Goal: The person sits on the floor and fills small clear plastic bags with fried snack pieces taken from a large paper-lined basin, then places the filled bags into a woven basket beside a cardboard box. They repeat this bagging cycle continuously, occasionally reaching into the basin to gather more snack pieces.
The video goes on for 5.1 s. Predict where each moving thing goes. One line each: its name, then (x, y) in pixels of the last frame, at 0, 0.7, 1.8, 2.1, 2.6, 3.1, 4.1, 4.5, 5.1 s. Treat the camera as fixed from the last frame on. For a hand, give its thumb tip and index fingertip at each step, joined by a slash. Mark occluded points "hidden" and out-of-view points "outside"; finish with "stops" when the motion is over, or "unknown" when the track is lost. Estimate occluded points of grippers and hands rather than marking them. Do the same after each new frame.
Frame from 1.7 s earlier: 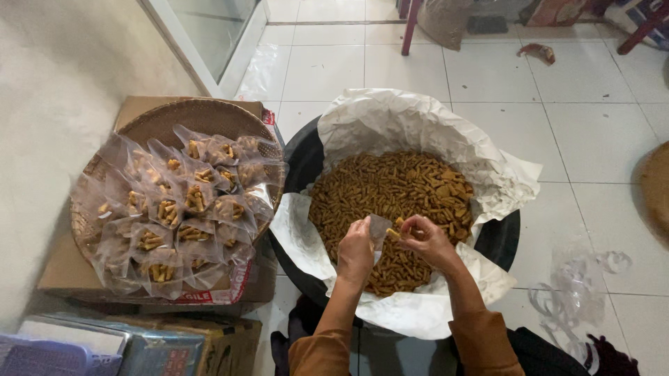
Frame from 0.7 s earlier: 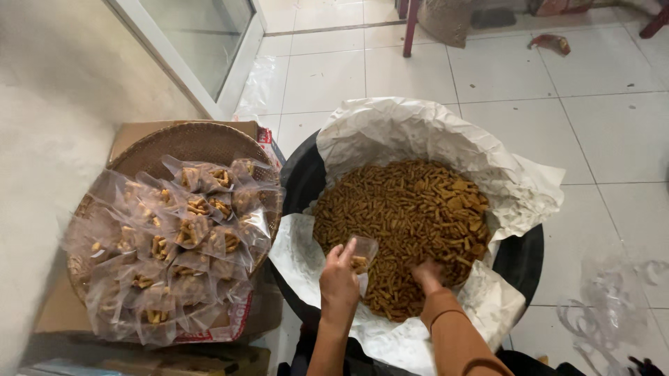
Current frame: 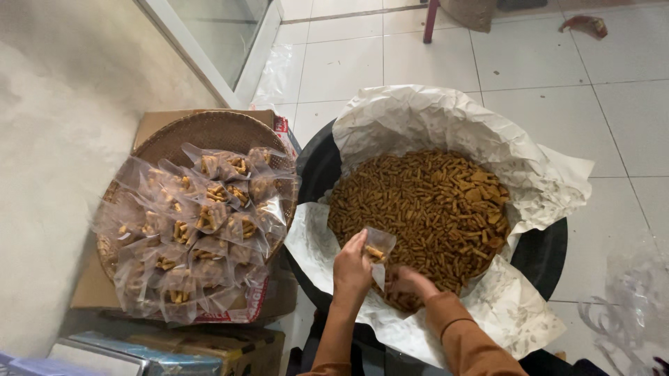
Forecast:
small clear plastic snack bag: (376, 251) (396, 255) (376, 243) (252, 172) (45, 159) (106, 190) hidden hidden hidden
left hand: (363, 250)/(364, 230) (386, 249)/(386, 225) (360, 240)/(356, 215) (230, 180)/(218, 153) outside (110, 175)/(90, 172) (412, 358)/(414, 348) (434, 367)/(437, 361) (435, 351)/(438, 348)
right hand: (377, 292)/(374, 280) (396, 255)/(393, 234) (460, 296)/(455, 284) (464, 292)/(460, 274) (436, 278)/(432, 260) (445, 289)/(439, 270) (481, 296)/(480, 276) (485, 307)/(479, 282) (478, 309)/(474, 284)

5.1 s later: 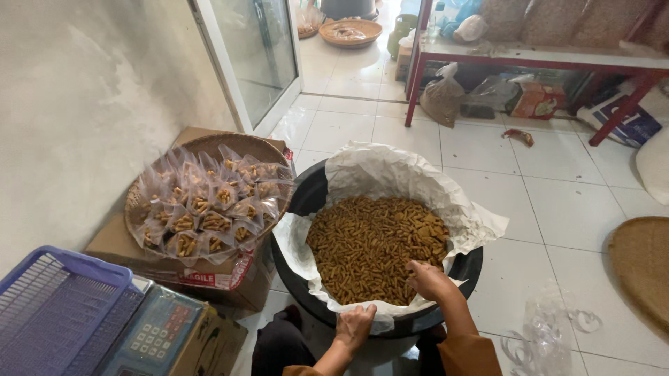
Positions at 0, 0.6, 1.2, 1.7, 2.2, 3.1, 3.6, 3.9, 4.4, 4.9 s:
left hand: (372, 308)/(374, 306) (373, 315)/(375, 310) (387, 326)/(383, 321) (382, 314)/(383, 303) (372, 357)/(384, 305) (371, 304)/(368, 298) (381, 315)/(374, 313) (381, 321)/(376, 326) (384, 309)/(373, 316) (368, 308)/(371, 306)
right hand: (405, 279)/(405, 265) (404, 277)/(404, 262) (406, 278)/(405, 262) (409, 277)/(408, 263) (409, 276)/(410, 263) (411, 280)/(412, 267) (415, 280)/(415, 266) (418, 281)/(418, 266) (421, 277)/(421, 264) (432, 275)/(431, 263)

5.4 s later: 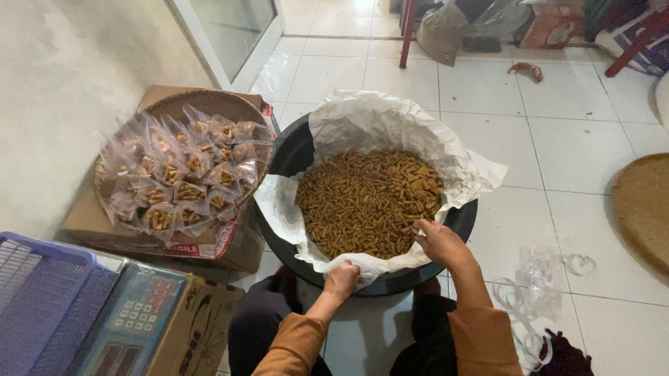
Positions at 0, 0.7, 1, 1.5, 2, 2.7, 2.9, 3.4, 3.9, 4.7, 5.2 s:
small clear plastic snack bag: hidden (366, 265) (348, 226) (349, 227) (351, 239) (342, 225) (350, 213) (350, 224) (348, 228) (327, 192) (307, 181)
left hand: (365, 273)/(360, 270) (362, 266)/(355, 261) (330, 212)/(328, 214) (351, 219)/(343, 216) (347, 227)/(348, 224) (348, 220)/(335, 219) (349, 217)/(346, 217) (339, 219)/(339, 218) (342, 218)/(341, 219) (318, 203)/(319, 190) (302, 198)/(304, 181)
right hand: (416, 237)/(416, 225) (418, 236)/(418, 224) (409, 220)/(409, 213) (352, 213)/(354, 201) (359, 213)/(358, 211) (349, 218)/(352, 210) (354, 215)/(357, 209) (358, 224)/(359, 214) (359, 234)/(349, 225) (350, 168)/(349, 166) (349, 182)/(367, 174)

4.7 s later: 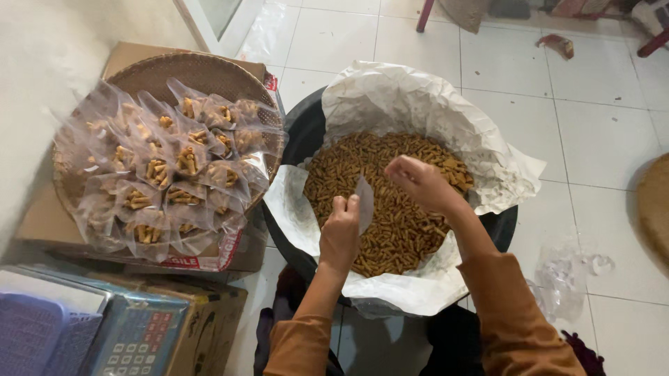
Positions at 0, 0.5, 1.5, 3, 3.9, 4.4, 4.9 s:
small clear plastic snack bag: (362, 204) (336, 185) (344, 197) (351, 206) (357, 217) (361, 216) (359, 211)
left hand: (350, 217)/(352, 201) (330, 210)/(333, 189) (336, 205)/(339, 192) (339, 211)/(337, 192) (347, 218)/(346, 198) (355, 218)/(352, 199) (348, 213)/(348, 194)
right hand: (393, 176)/(390, 172) (370, 176)/(389, 166) (348, 239)/(350, 232) (355, 232)/(397, 226) (406, 204)/(396, 198) (402, 187)/(390, 184) (381, 195)/(371, 176)

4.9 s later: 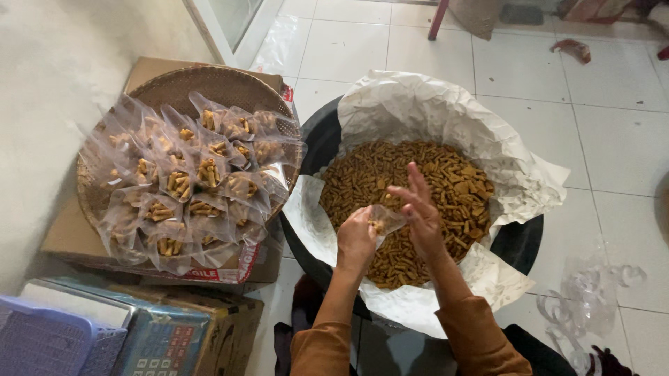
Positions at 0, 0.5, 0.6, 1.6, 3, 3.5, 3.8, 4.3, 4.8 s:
small clear plastic snack bag: (383, 222) (371, 169) (375, 156) (368, 261) (221, 82) (242, 102) stops
round woven basket: (189, 164) (189, 164) (189, 164) (189, 164) (189, 164) (189, 164) (194, 165) (207, 159) (209, 159)
left hand: (370, 224)/(370, 205) (350, 215)/(349, 197) (350, 213)/(347, 194) (369, 219)/(368, 199) (268, 117)/(244, 111) (307, 186)/(306, 193) (278, 171)/(272, 182) (263, 206)/(266, 208) (275, 181)/(284, 182)
right hand: (408, 206)/(396, 187) (372, 251)/(386, 246) (358, 258)/(366, 250) (380, 222)/(379, 215) (449, 251)/(442, 237) (442, 257)/(439, 244) (446, 253)/(444, 239) (445, 258)/(442, 243) (445, 260)/(440, 245)

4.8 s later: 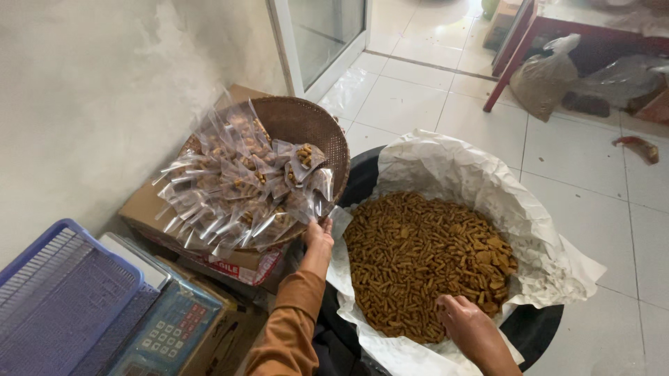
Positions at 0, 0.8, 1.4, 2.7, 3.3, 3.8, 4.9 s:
round woven basket: (260, 173) (248, 176) (250, 176) (255, 174) (253, 175) (244, 183) (238, 188)
left hand: (308, 204)/(315, 207) (274, 236)/(291, 234) (316, 191)/(316, 190) (291, 222)/(291, 216) (298, 216)/(301, 215) (273, 229)/(280, 229) outside
right hand: (442, 317)/(440, 302) (460, 331)/(459, 312) (446, 331)/(445, 309) (435, 328)/(432, 305) (442, 334)/(438, 308) (450, 338)/(446, 314) (460, 341)/(461, 321)

